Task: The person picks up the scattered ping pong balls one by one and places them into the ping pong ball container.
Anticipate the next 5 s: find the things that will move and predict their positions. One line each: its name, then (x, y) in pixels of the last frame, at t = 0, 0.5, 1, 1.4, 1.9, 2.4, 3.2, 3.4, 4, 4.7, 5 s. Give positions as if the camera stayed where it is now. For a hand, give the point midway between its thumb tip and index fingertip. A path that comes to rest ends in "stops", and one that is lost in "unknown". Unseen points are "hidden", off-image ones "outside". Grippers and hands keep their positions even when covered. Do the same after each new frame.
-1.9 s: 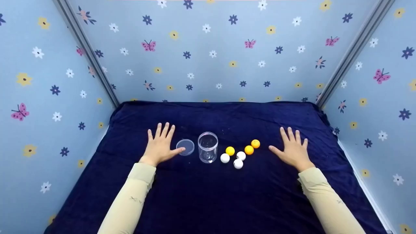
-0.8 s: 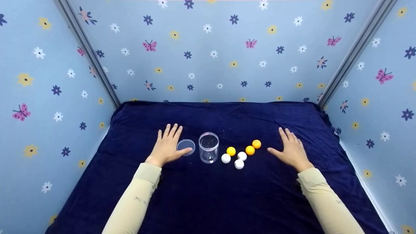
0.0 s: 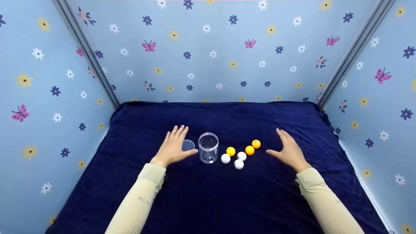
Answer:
left hand: (188, 136) (193, 138) (198, 138) (200, 138) (203, 139) stops
right hand: (267, 137) (266, 139) (264, 140) (263, 140) (262, 141) (260, 142) (256, 141) (255, 141) (255, 140) (254, 137) (254, 136)

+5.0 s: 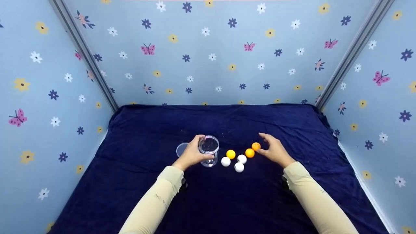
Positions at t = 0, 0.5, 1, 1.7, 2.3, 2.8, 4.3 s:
orange ping pong ball: (256, 147) (256, 147) (256, 147) (256, 147) (256, 145) (257, 141) (246, 141)
right hand: (254, 139) (253, 140) (252, 142) (250, 143) (251, 141) (252, 138) (242, 138)

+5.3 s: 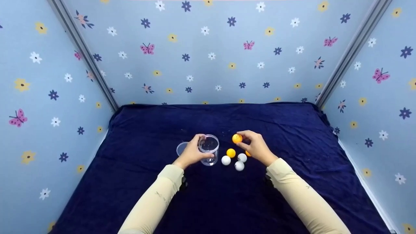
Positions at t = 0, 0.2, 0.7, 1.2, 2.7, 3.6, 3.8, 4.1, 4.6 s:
orange ping pong ball: (237, 138) (235, 138) (230, 139) (223, 140) (212, 142) (208, 159) stops
right hand: (232, 136) (230, 136) (225, 136) (219, 137) (208, 139) (207, 140) (207, 140) (209, 139) (213, 137)

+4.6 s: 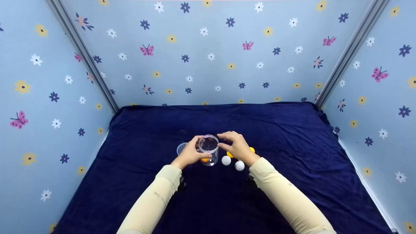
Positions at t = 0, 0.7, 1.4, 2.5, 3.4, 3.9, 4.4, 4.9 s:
right hand: (213, 137) (224, 136) (233, 136) (241, 139) (245, 144) (245, 147) stops

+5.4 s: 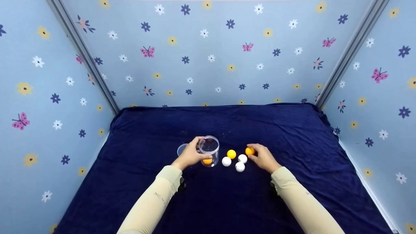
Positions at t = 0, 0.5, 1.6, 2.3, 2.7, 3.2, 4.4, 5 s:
orange ping pong ball: (250, 151) (249, 148) (245, 143) (240, 142) (236, 142) (232, 142) (224, 142) (221, 143)
right hand: (243, 148) (243, 145) (239, 140) (233, 138) (231, 139) (226, 139) (218, 140) (216, 140)

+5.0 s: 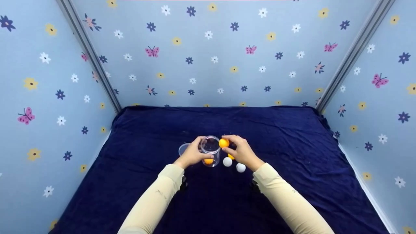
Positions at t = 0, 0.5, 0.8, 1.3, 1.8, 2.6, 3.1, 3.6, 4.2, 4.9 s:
orange ping pong ball: (224, 143) (221, 143) (219, 143) (216, 144) (215, 144) (215, 144) (215, 145) (214, 145) (214, 153) (214, 153)
right hand: (218, 140) (214, 140) (212, 140) (211, 141) (210, 142) (209, 142) (209, 142) (209, 143) (212, 141) (232, 141)

